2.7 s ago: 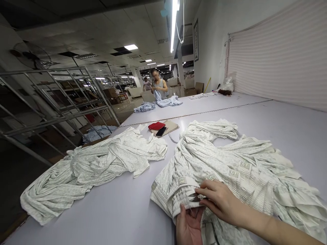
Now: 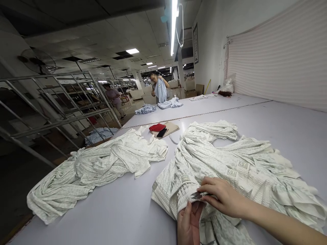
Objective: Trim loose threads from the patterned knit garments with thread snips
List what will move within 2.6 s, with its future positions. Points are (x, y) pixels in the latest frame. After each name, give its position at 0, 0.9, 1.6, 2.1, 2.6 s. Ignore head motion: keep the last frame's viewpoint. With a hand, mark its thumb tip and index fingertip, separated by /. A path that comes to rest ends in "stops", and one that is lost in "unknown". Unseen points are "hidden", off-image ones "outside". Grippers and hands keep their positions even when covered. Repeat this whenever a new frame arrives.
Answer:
thread snips: (201, 195) (203, 195) (204, 190) (209, 235) (198, 192)
left hand: (190, 200)/(195, 197) (188, 200)/(194, 196) (188, 199)/(192, 196) (185, 199)/(188, 199) (194, 197)/(198, 196)
right hand: (201, 195)/(197, 193) (203, 195)/(198, 192) (202, 192)/(198, 190) (207, 235)/(205, 236) (198, 192)/(194, 191)

